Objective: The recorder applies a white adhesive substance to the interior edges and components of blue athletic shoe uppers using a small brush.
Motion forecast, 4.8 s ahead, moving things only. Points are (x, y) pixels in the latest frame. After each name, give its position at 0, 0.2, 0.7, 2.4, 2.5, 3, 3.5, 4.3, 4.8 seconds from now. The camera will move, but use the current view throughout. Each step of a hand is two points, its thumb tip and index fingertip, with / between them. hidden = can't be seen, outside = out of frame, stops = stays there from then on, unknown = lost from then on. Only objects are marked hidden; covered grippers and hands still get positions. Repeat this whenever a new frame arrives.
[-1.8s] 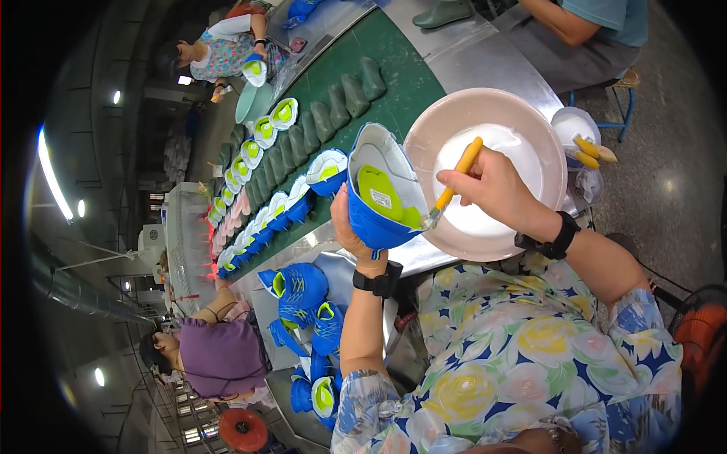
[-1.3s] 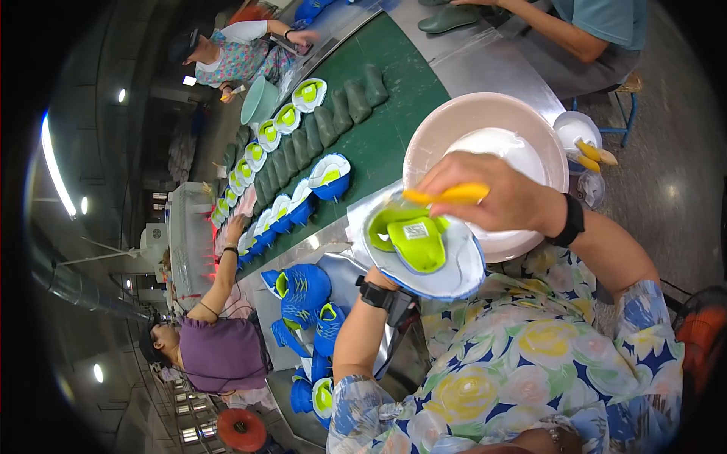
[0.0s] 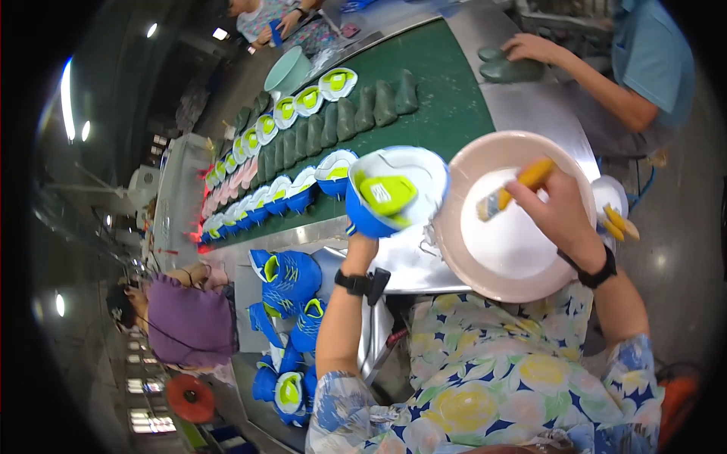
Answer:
yellow-handled glue brush: (515, 190) (532, 222) (535, 224) (530, 174) (529, 176) (524, 209) (516, 227) (544, 198) (554, 188)
blue shoe upper with green tongue: (394, 191) (385, 161) (358, 160) stops
blue shoe upper with green tongue: (291, 279) (291, 279) (291, 274) (445, 221) (445, 218) (447, 202) (452, 217) (458, 237) (408, 167)
left hand: (376, 201)/(373, 186) (379, 174)/(371, 161) (308, 264)/(296, 251) (403, 208)/(401, 178) (406, 209)/(398, 177) (410, 204)/(387, 177) unknown
right hand: (516, 190)/(524, 185) (532, 218)/(537, 214) (537, 215)/(541, 211) (518, 177)/(533, 174) (521, 178)/(535, 177) (521, 206)/(524, 205) (512, 244)/(520, 221) (540, 214)/(547, 196) (552, 183)/(558, 184)

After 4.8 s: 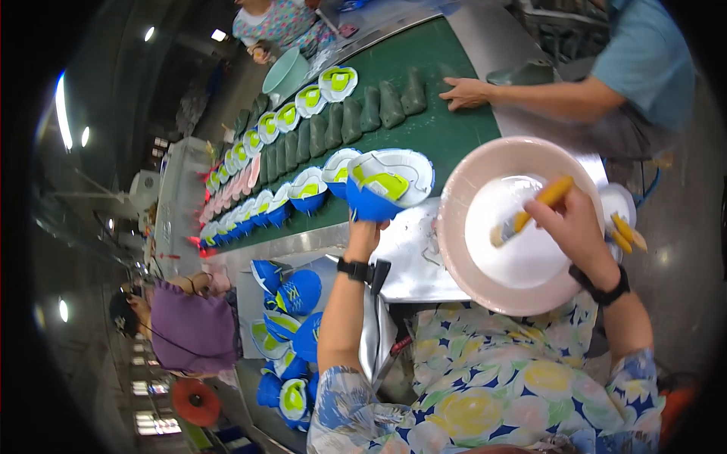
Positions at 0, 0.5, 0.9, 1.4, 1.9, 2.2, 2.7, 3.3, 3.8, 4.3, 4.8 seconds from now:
yellow-handled glue brush: (530, 211) (544, 232) (533, 238) (540, 239) (496, 248) (535, 208) (555, 188) (538, 232) (541, 243) (572, 208) (555, 200)
blue shoe upper with green tongue: (387, 184) (367, 165) stops
blue shoe upper with green tongue: (299, 292) (299, 292) (300, 294) (321, 296) (335, 272) (411, 267) (471, 237) (484, 226) (523, 290) (509, 271) (516, 266)
left hand: (374, 196)/(376, 185) (336, 201)/(333, 192) (308, 293)/(298, 293) (323, 300)/(332, 284) (318, 267)/(315, 248) (379, 243)/(387, 219) (421, 209)/(422, 185) (429, 213)/(411, 186) (485, 248)/(508, 247) (444, 230)/(462, 213) (448, 223)/(464, 205)
right hand: (528, 207)/(536, 206) (548, 219)/(552, 217) (536, 223)/(542, 221) (540, 235)/(545, 228) (499, 261)/(502, 249) (533, 218)/(540, 207) (548, 193)/(558, 185) (540, 226)/(543, 228) (540, 255)/(550, 234) (568, 230)/(571, 212) (553, 214)/(564, 198)

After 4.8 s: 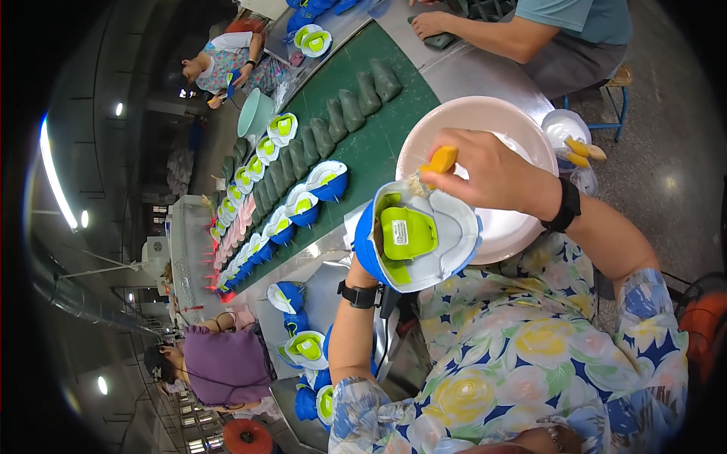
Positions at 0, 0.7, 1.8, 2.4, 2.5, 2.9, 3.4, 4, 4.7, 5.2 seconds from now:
yellow-handled glue brush: (434, 168) (493, 188) (504, 193) (486, 183) (487, 174) (456, 201) (493, 148) (474, 128) (479, 165) (463, 186)
blue shoe upper with green tongue: (416, 235) (355, 155) (346, 166) stops
blue shoe upper with green tongue: (286, 297) (286, 297) (303, 286) (313, 280) (323, 251) (387, 248) (357, 228) (406, 195) (400, 173) (463, 240)
left hand: (372, 215)/(393, 196) (365, 169)/(351, 160) (299, 275)/(286, 273) (303, 290)/(296, 283) (321, 286)/(317, 276) (361, 271)/(361, 259) (340, 228)/(341, 212) (374, 191)/(379, 165) (377, 185)/(355, 166) (440, 207)/(464, 203)
right hand: (436, 180)/(444, 163) (493, 185)/(500, 181) (502, 186)/(507, 181) (483, 182)/(491, 175) (485, 175)/(494, 167) (459, 210)/(463, 198) (490, 156)/(497, 147) (466, 133)/(481, 123) (475, 161)/(485, 164) (466, 199)/(467, 178)

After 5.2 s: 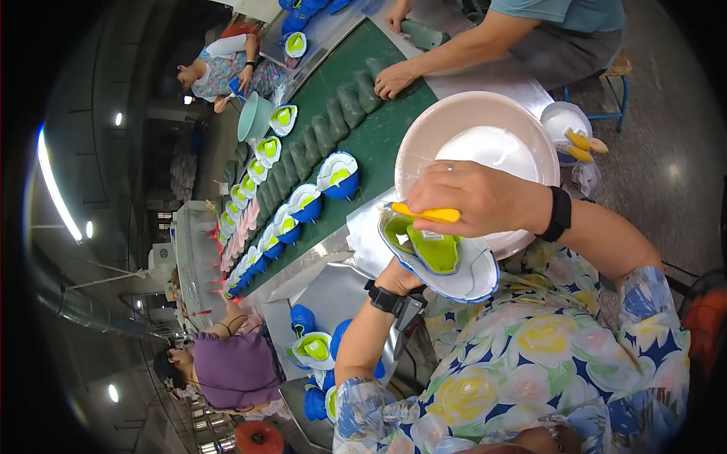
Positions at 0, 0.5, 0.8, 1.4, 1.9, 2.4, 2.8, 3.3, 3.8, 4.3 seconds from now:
yellow-handled glue brush: (423, 212) (454, 163) (456, 170) (492, 165) (502, 173) (449, 187) (486, 164) (467, 128) (478, 155) (480, 164)
blue shoe upper with green tongue: (437, 254) (423, 232) (412, 228) (359, 169) (345, 159) stops
blue shoe upper with green tongue: (342, 339) (342, 339) (342, 339) (342, 339) (342, 339) (362, 330) (338, 267) (414, 197) (408, 174) (443, 224)
left hand: (416, 221)/(442, 216) (380, 228)/(398, 199) (373, 215)/(392, 195) (356, 182)/(352, 175) (337, 217)/(334, 207) (351, 324)/(348, 311) (322, 262)/(317, 244) (373, 178)/(382, 157) (393, 185)/(358, 171) (407, 197)/(428, 183)
right hand: (426, 224)/(425, 205) (455, 178)/(461, 163) (455, 186)/(457, 172) (489, 160)/(496, 157) (500, 162)/(505, 161) (450, 191)/(454, 183) (483, 174)/(484, 160) (464, 137)/(473, 123) (471, 149)/(484, 155) (483, 179)/(486, 160)

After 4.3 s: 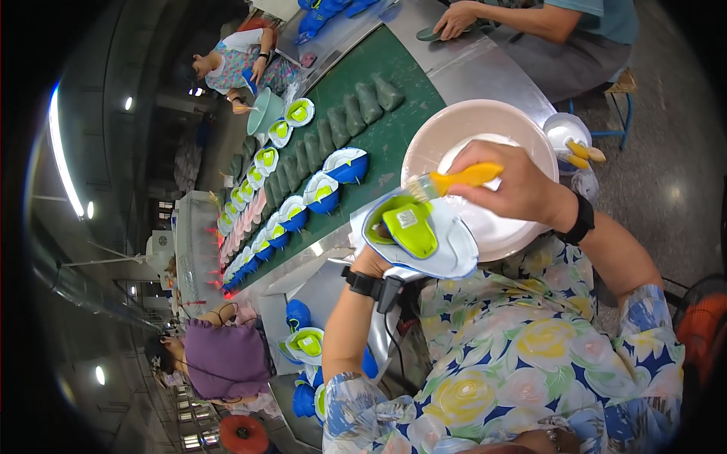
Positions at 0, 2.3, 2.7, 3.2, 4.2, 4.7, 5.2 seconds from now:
yellow-handled glue brush: (452, 180) (491, 171) (508, 170) (498, 186) (477, 181) (452, 126) (484, 136)
blue shoe upper with green tongue: (417, 235) (370, 159) (362, 153) stops
blue shoe upper with green tongue: (307, 344) (307, 344) (307, 344) (310, 358) (395, 253) (415, 197) (423, 145)
left hand: (390, 207)/(412, 194) (372, 174)/(361, 165) (354, 194)/(340, 186) (333, 348)/(324, 350) (394, 242)/(387, 231) (373, 185)/(384, 167) (391, 164)/(365, 143)
right hand: (454, 195)/(458, 177) (489, 162)/(500, 163) (507, 154)/(513, 157) (495, 173)/(503, 173) (481, 191)/(482, 179) (455, 134)/(463, 121) (481, 131)/(493, 139)

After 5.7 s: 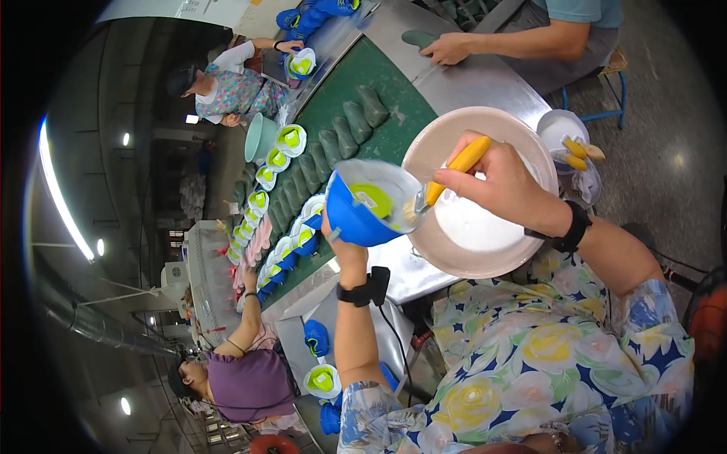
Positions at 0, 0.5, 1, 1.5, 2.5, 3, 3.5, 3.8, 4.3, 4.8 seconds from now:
yellow-handled glue brush: (449, 176) (410, 196) (445, 174) (439, 160) (514, 194) (509, 204) (511, 206) (509, 205) (507, 199) (511, 182)
blue shoe upper with green tongue: (373, 203) (420, 245) (419, 233) (416, 232) (367, 170) stops
blue shoe upper with green tongue: (387, 377) (387, 377) (387, 377) (387, 377) (387, 377) (387, 377) (387, 377) (404, 340) (395, 342) (401, 264)
left hand: (352, 204)/(338, 186) (407, 222)/(426, 217) (375, 225)/(393, 202) (370, 219)/(384, 194) (357, 210)/(345, 199) (374, 346)/(364, 340) (394, 348)/(386, 339) (394, 347)/(390, 342) (375, 337)/(370, 330) (402, 262)/(396, 250)
right hand: (442, 180)/(453, 174) (414, 215)/(420, 194) (455, 187)/(454, 173) (440, 167)/(448, 149) (513, 196)/(525, 189) (507, 208)/(517, 200) (508, 211)/(516, 202) (507, 209)/(515, 202) (505, 203)/(508, 192) (508, 184)/(512, 173)

